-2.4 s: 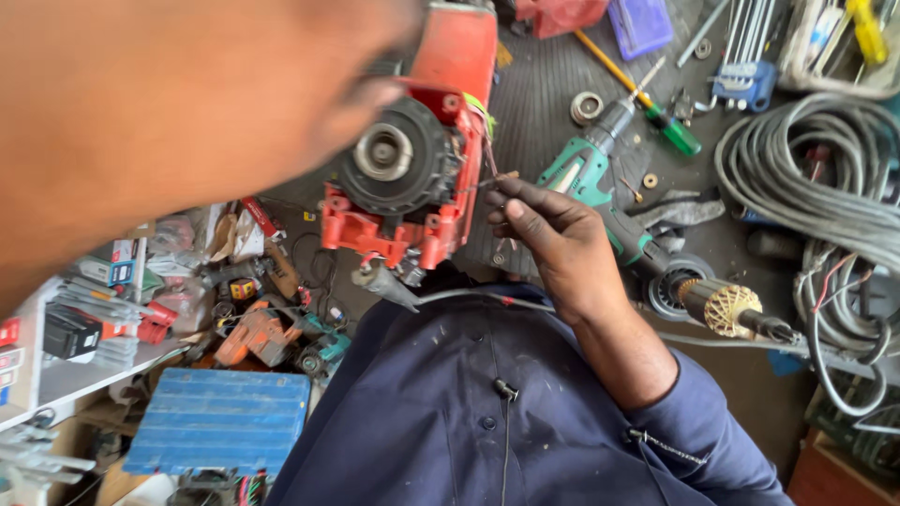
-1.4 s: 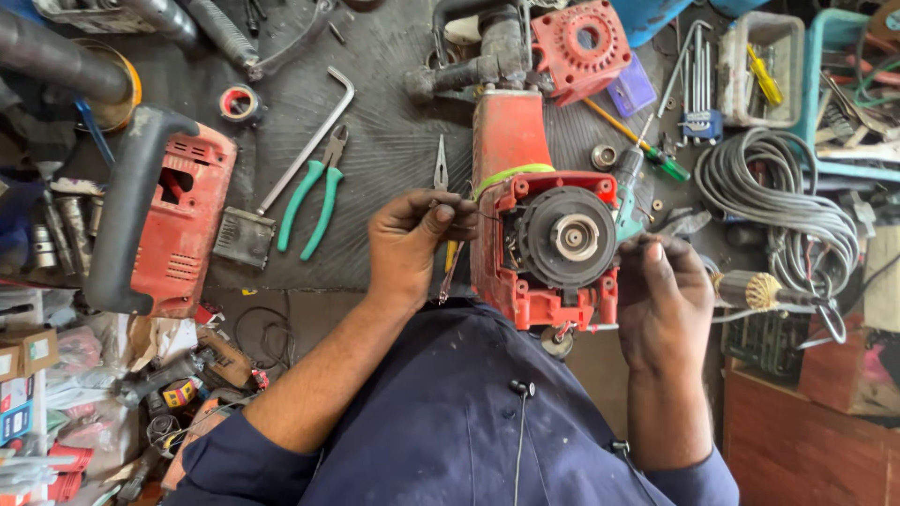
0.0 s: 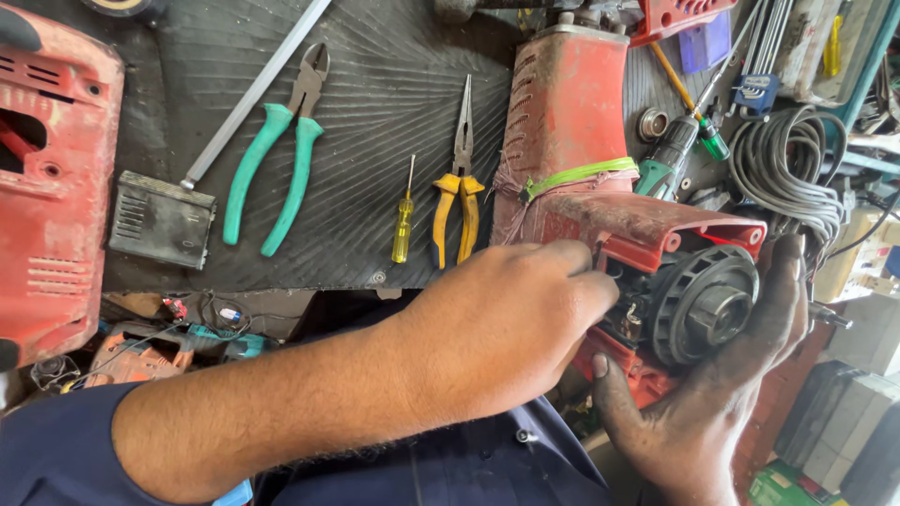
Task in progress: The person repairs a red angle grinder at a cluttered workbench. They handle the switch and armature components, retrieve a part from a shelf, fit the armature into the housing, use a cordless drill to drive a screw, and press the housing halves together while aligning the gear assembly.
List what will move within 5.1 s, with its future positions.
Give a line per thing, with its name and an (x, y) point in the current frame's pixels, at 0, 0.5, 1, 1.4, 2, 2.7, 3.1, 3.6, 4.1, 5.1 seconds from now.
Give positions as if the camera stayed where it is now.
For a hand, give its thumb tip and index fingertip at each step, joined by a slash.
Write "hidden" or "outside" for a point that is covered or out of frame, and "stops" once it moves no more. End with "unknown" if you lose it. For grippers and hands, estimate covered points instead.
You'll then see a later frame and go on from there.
red power tool body with motor housing: (598, 218) (597, 218) (603, 207) (603, 203) (623, 216) (571, 207) (689, 187) (744, 178) (759, 161) (742, 150)
left hand: (570, 329)/(580, 312) (598, 326)/(615, 312) (580, 312)/(579, 304) (606, 322)/(600, 308) (592, 300)/(601, 280) (684, 297)/(669, 189) (704, 378)/(706, 291) (746, 349)/(793, 276) (758, 342)/(826, 267) (745, 344)/(838, 267)
right hand: (593, 348)/(801, 265) (603, 346)/(788, 268) (597, 343)/(783, 268) (593, 346)/(784, 276) (776, 345)/(791, 301) (632, 259)/(627, 245) (644, 286)/(632, 271) (659, 324)/(665, 291) (663, 319)/(668, 294) (663, 326)/(646, 293)

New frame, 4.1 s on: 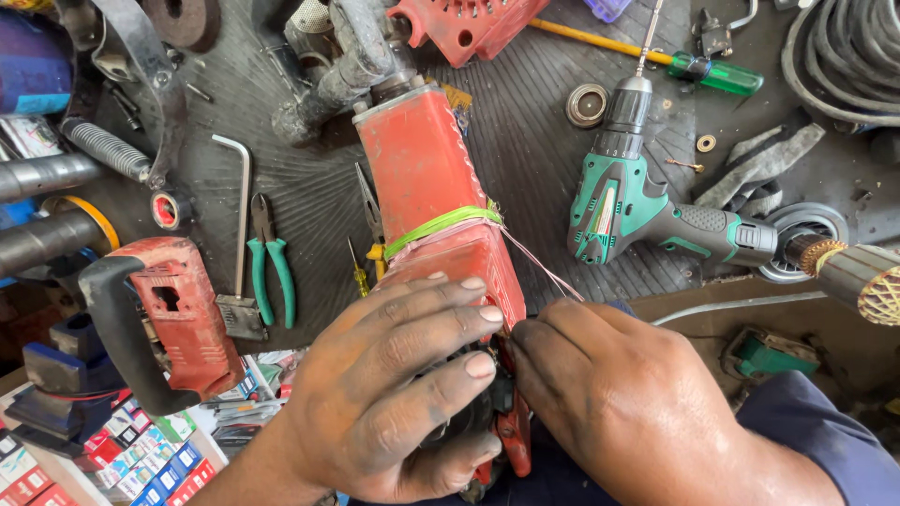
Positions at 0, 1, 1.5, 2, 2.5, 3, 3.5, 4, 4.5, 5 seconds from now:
red power tool body with motor housing: (439, 232) (432, 227) (434, 225) (438, 225) (436, 225) (436, 224) (434, 272) (419, 286) (399, 345) (351, 377)
left hand: (496, 438)/(480, 366) (507, 434)/(473, 371) (505, 422)/(475, 367) (491, 409)/(479, 360) (482, 408)/(466, 367) (464, 392)/(463, 363) (333, 384)/(375, 268) (308, 367)/(382, 267) (382, 344)/(346, 258) (406, 342)/(367, 270)
right hand: (527, 377)/(529, 348) (533, 384)/(522, 344) (519, 384)/(531, 359) (544, 404)/(524, 341) (517, 373)/(512, 352) (516, 370)/(504, 347) (518, 342)/(511, 297) (519, 275)/(527, 273) (568, 391)/(532, 286) (559, 394)/(546, 288)

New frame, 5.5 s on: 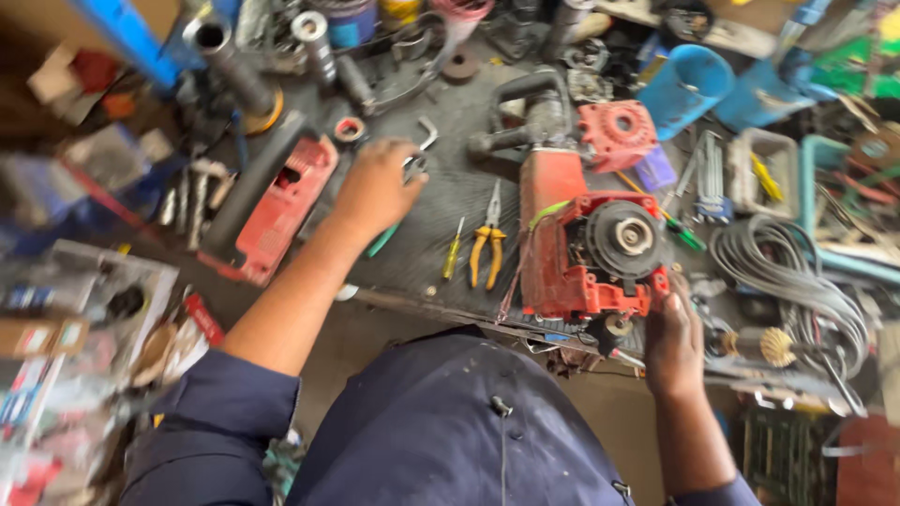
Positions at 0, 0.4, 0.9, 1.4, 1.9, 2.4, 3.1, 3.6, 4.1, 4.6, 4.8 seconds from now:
red power tool body with motor housing: (570, 225) (582, 229) (697, 211) (648, 214) (661, 298) (652, 174) (581, 172) (548, 205) (555, 188) (583, 162) (597, 161)
red vented end cover: (616, 134) (630, 137) (619, 139) (576, 90) (633, 202) (617, 247) (648, 246) (641, 272) (642, 272) (642, 284) (622, 282)
left hand: (428, 171)/(421, 144) (650, 150)/(650, 95) (645, 181)/(671, 85) (631, 141)/(595, 13) (707, 251)/(658, 111) (648, 224)/(629, 178) (634, 214)/(651, 174) (568, 181)/(586, 154) (571, 204)/(591, 208) (625, 243)/(640, 190) (614, 229)/(627, 189)
right hand: (675, 294)/(651, 262) (661, 301)/(647, 268) (650, 292)/(683, 236) (632, 266)/(636, 208) (763, 278)/(757, 191) (683, 279)/(688, 188) (692, 262)/(679, 181) (585, 298)/(670, 197) (589, 293)/(675, 197) (595, 296)/(706, 203) (584, 296)/(695, 212)

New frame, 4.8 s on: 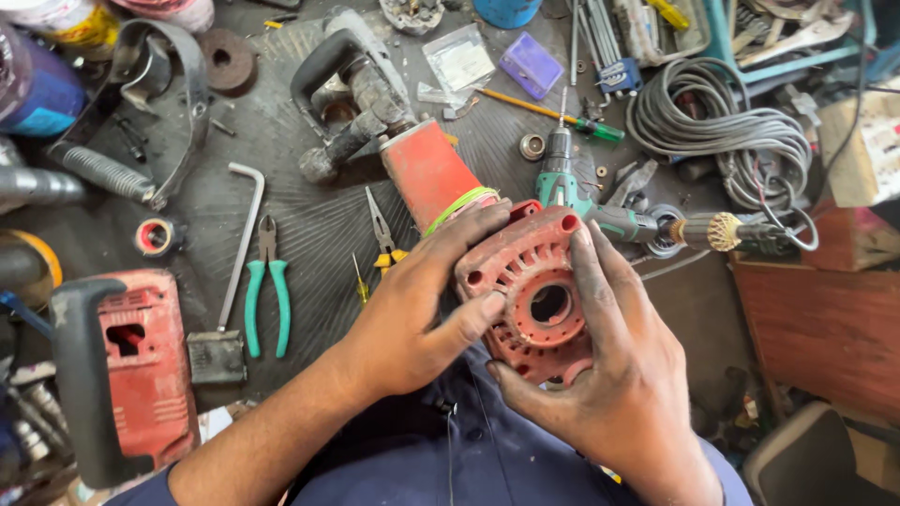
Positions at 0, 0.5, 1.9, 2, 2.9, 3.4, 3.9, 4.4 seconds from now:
red vented end cover: (540, 298) (542, 292) (527, 291) (529, 287) (533, 286) (526, 292) (530, 282) (531, 280)
left hand: (498, 299)/(495, 212) (474, 341)/(489, 226) (511, 278)/(513, 209) (509, 260)/(514, 201) (503, 259)/(455, 165) (469, 242)/(488, 215) (500, 256)/(472, 202) (573, 328)/(531, 290)
right hand: (502, 368)/(583, 228) (500, 364)/(589, 219) (583, 305)/(572, 208) (584, 304)/(573, 216) (578, 231)/(540, 183) (555, 239)/(515, 213) (563, 229)/(515, 180) (569, 228)/(520, 180)

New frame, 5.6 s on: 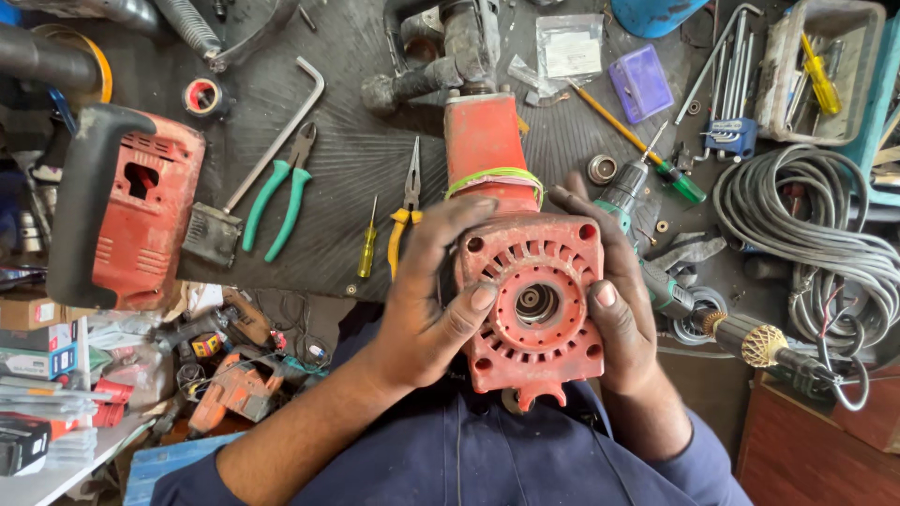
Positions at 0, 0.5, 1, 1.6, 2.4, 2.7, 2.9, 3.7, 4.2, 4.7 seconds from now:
red power tool body with motor housing: (489, 169) (491, 172) (497, 165) (497, 169) (501, 182) (492, 169) (485, 170) (459, 188) (452, 181) (442, 165)
left hand: (490, 291)/(482, 214) (520, 366)/(501, 304) (510, 357)/(509, 319) (511, 354)/(501, 322) (496, 268)/(435, 145) (494, 264)/(456, 158) (475, 229)/(511, 203) (459, 247)/(493, 200) (475, 254)/(513, 204) (460, 276)/(511, 210)
right hand: (596, 289)/(575, 199) (598, 276)/(564, 208) (588, 280)/(558, 208) (584, 270)/(557, 212) (587, 274)/(607, 168) (593, 278)/(571, 191) (589, 242)/(544, 193) (582, 222)/(568, 194) (477, 303)/(592, 179) (468, 364)/(642, 292)

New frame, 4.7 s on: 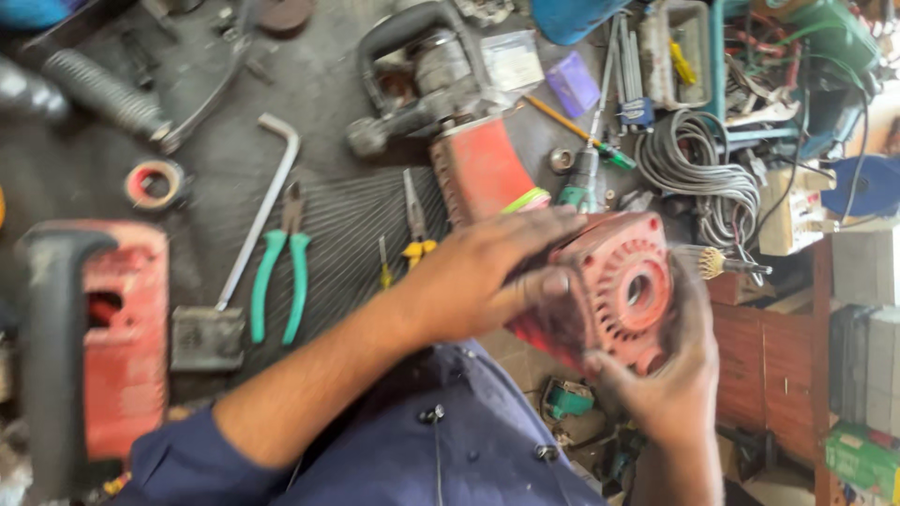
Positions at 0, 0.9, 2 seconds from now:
red vented end cover: (616, 292) (623, 320) (630, 265)
left hand: (559, 285)/(572, 218) (542, 336)/(564, 212) (577, 306)/(595, 209)
right hand: (579, 355)/(677, 252) (583, 370)/(682, 274) (595, 294)/(661, 199)

